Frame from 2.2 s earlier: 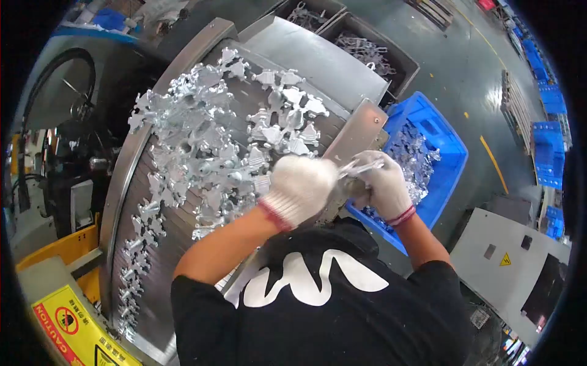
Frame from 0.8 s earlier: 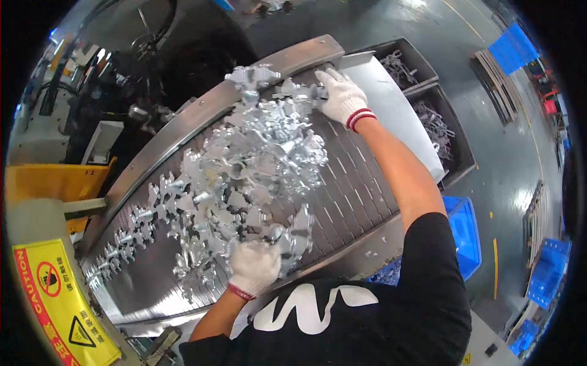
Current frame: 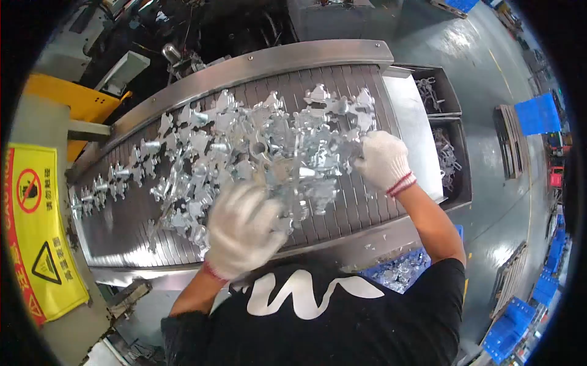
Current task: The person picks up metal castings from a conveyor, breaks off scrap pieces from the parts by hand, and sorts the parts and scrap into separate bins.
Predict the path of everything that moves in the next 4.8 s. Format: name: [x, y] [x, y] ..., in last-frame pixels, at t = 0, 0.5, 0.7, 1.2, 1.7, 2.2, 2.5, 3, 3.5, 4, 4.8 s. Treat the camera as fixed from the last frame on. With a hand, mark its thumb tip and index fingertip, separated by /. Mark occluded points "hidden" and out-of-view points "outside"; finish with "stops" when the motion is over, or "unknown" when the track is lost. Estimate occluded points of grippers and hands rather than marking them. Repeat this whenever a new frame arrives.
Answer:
silver casting cluster: [330, 151] [324, 189] [320, 193] [334, 272] [326, 261] [324, 238] [340, 262] [346, 235] [366, 223] [335, 276] [353, 242]
left hand: [273, 229]/[279, 206] [263, 240]/[270, 227] [254, 242]/[261, 234] [324, 303]/[341, 264] [328, 254]/[354, 244] [326, 237]/[347, 231] [348, 277]/[358, 267] [360, 238]/[374, 240] [347, 275]/[361, 254] [316, 281]/[311, 268] [358, 264]/[365, 256]
right hand: [357, 160]/[365, 152] [334, 229]/[346, 221] [356, 231]/[361, 223] [353, 294]/[360, 285] [329, 284]/[325, 275] [391, 286]/[409, 279] [354, 280]/[361, 263] [403, 280]/[422, 273] [386, 255]/[384, 244] [349, 300]/[356, 271] [361, 286]/[352, 262]

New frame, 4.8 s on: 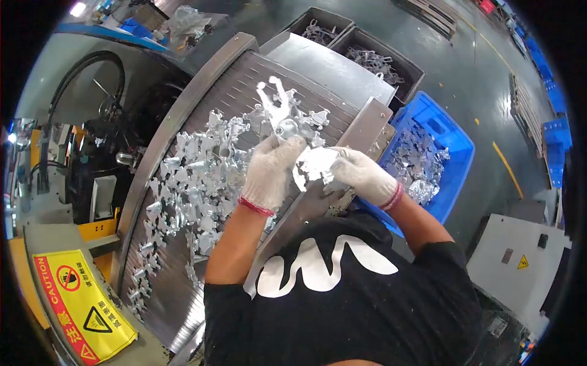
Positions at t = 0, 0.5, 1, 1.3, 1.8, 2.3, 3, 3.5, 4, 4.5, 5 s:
silver casting cluster: [292, 135] [322, 107] [261, 86] [261, 86] [261, 86] [261, 86] hidden hidden hidden hidden hidden
silver casting cluster: hidden hidden [285, 129] [282, 133] [286, 133] [281, 144] [287, 172] [281, 172] [297, 180] [291, 164] [292, 166]
left hand: [301, 140]/[309, 135] [331, 126]/[325, 128] [263, 89]/[252, 94] [266, 138]/[265, 126] [254, 150]/[256, 136] [294, 193]/[296, 181] [278, 173]/[289, 173] [284, 167]/[294, 174] [310, 190]/[319, 191] [311, 175]/[308, 180] [261, 149]/[287, 146]
right hand: [330, 159]/[317, 155] [358, 164]/[357, 156] [364, 156]/[369, 141] [294, 139]/[299, 122] [285, 114]/[289, 108] [311, 122]/[316, 113] [318, 189]/[308, 174] [324, 176]/[323, 170] [319, 188]/[313, 177] [345, 174]/[347, 170] [310, 218]/[302, 205]

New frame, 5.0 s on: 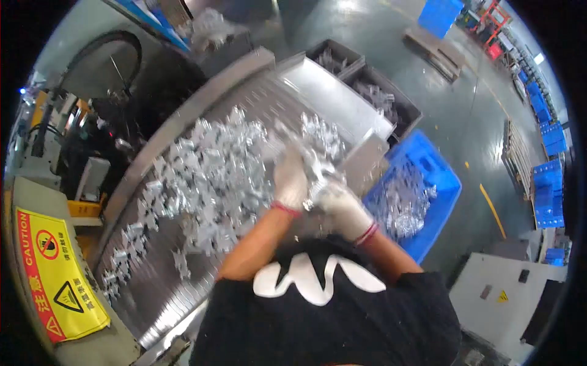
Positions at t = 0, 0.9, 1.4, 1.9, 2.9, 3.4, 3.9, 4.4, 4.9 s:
silver casting cluster: [307, 165] [312, 163] [286, 146] [308, 141] hidden hidden hidden hidden hidden
small branched metal casting: [322, 135] [322, 135] [322, 135] [322, 135] [313, 143] [323, 141] [314, 128] [294, 110] [308, 121]
silver casting cluster: hidden hidden hidden hidden hidden [199, 210] [203, 207] [179, 207] [244, 182]
left hand: [285, 142]/[306, 146] [292, 167]/[286, 167] [292, 144]/[304, 144] [319, 155]/[314, 151] [261, 158]/[261, 158] [171, 214]/[169, 206] [251, 205]/[250, 193] [206, 242]/[203, 233] [233, 172]/[264, 164]
right hand: [319, 214]/[313, 201] [325, 172]/[321, 164] [315, 194]/[304, 186] [313, 186]/[327, 191] [328, 129]/[334, 116] [342, 129]/[339, 121] [337, 118]/[334, 114] [311, 91]/[312, 84] [283, 233]/[274, 222]

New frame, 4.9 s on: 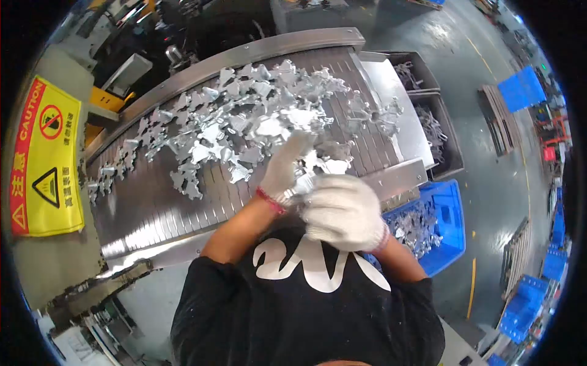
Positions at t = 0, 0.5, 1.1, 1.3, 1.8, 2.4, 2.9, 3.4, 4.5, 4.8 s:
silver casting cluster: [298, 146] [311, 149] [312, 171] [331, 162] [330, 178] [325, 183] [310, 167] [324, 166] [442, 149] hidden
left hand: [294, 131]/[326, 140] [321, 150]/[332, 153] [325, 177]/[337, 182] [337, 165]/[322, 160] [315, 142]/[334, 149] [308, 208]/[320, 179] [304, 170]/[308, 166] [336, 175]/[338, 174] [344, 181]/[365, 157] [340, 169]/[357, 156]
right hand: [317, 218]/[316, 204] [324, 179]/[323, 174] [334, 157]/[337, 137] [353, 158]/[368, 140] [403, 219]/[408, 214] [341, 214]/[341, 198] [353, 178]/[349, 171] [329, 197]/[329, 189] [429, 156]/[424, 152] [394, 139]/[400, 132]

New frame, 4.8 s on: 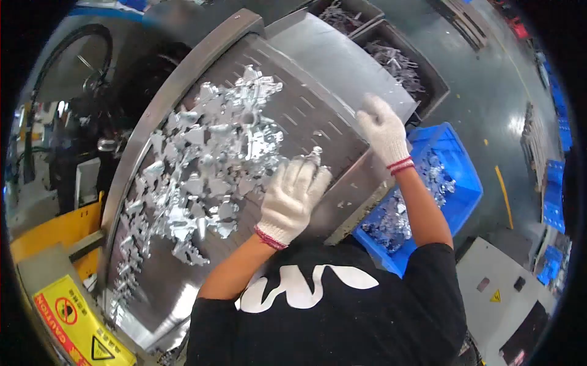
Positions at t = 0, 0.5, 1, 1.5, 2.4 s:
silver casting cluster: [249, 160] [251, 206] [248, 223] [256, 228] [367, 290]
left hand: [312, 193]/[323, 173] [213, 224]/[200, 203] [178, 259]/[172, 226] [274, 255]/[281, 232] [334, 337]/[349, 323]
right hand: [361, 117]/[366, 101] [296, 185]/[301, 160] [279, 252]/[262, 234] [294, 267]/[293, 252] [376, 313]/[376, 301]

